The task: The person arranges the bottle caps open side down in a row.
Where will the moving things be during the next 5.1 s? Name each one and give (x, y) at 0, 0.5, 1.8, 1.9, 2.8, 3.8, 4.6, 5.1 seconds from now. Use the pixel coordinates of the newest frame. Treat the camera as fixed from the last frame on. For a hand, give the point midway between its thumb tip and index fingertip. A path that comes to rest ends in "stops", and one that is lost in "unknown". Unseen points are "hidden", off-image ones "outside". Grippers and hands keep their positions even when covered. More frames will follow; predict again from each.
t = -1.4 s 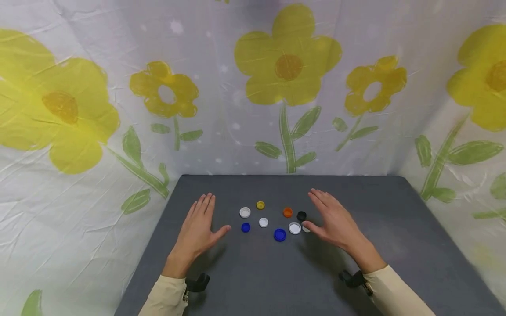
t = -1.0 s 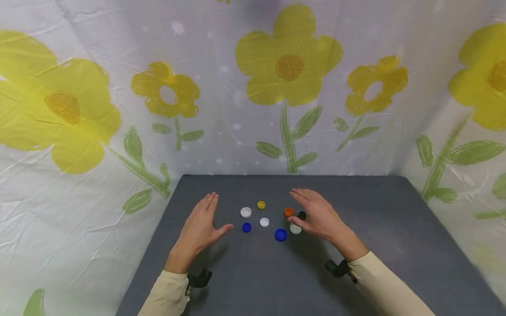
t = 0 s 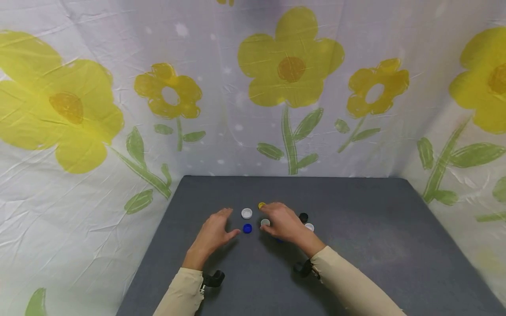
left hand: (232, 220) (235, 224) (241, 227) (241, 227) (241, 228) stops
right hand: (255, 218) (251, 223) (247, 229) (247, 228) (246, 227) (247, 230) stops

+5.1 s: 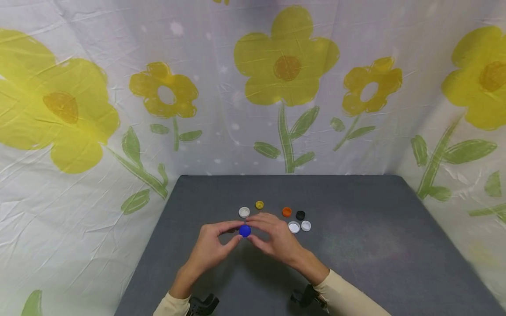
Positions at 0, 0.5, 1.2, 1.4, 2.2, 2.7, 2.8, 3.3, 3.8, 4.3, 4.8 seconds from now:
small blue bottle cap: (245, 231) (240, 241) (234, 260) (234, 264) (235, 273) stops
left hand: (239, 229) (235, 241) (229, 259) (229, 263) (227, 273) (226, 273) (225, 270) (233, 241) (243, 223) (249, 220) (252, 223)
right hand: (242, 230) (237, 241) (232, 260) (232, 264) (233, 272) (235, 272) (237, 269) (249, 239) (260, 219) stops

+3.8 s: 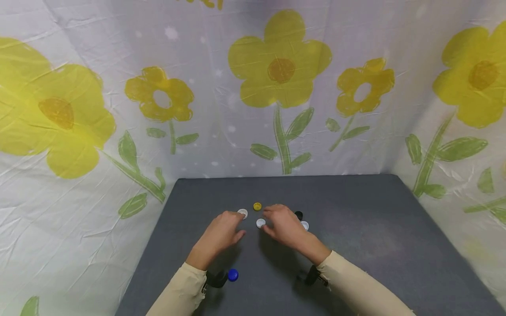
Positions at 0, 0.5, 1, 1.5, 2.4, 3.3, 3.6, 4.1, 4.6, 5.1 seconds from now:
white bottle cap with green logo: (261, 223) (261, 223) (261, 223) (261, 223) (261, 222) (262, 219) (262, 221) (262, 234) (263, 240) (261, 239)
left hand: (241, 225) (247, 222) (250, 224) (251, 224) (252, 224) (254, 221) (255, 223) (255, 234) (256, 241) (255, 240)
right hand: (258, 220) (259, 217) (259, 218) (261, 223) (260, 223) (260, 220) (260, 222) (258, 233) (259, 240) (260, 238)

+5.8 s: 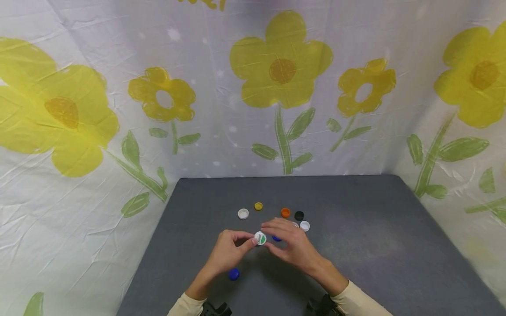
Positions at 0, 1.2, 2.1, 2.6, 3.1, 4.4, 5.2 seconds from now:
white bottle cap with green logo: (260, 238) (257, 256) (253, 275) stops
left hand: (254, 240) (250, 258) (246, 276) (243, 275) (253, 245) (268, 237) (270, 235)
right hand: (259, 237) (253, 256) (250, 273) (252, 273) (266, 243) (276, 233) (277, 233)

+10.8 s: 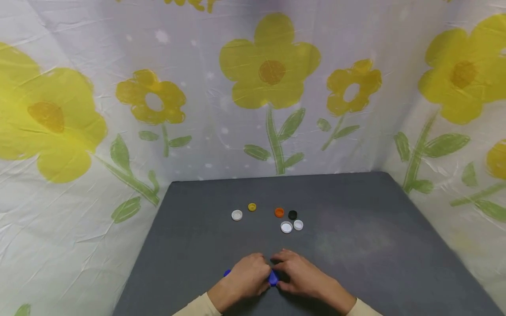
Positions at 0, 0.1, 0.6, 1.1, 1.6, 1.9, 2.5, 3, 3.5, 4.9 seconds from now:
left hand: (263, 278) (261, 276) (262, 243) (271, 229) (275, 229) (275, 229) (277, 229) (278, 228) (279, 228) (275, 226)
right hand: (271, 276) (272, 272) (282, 241) (286, 225) stops

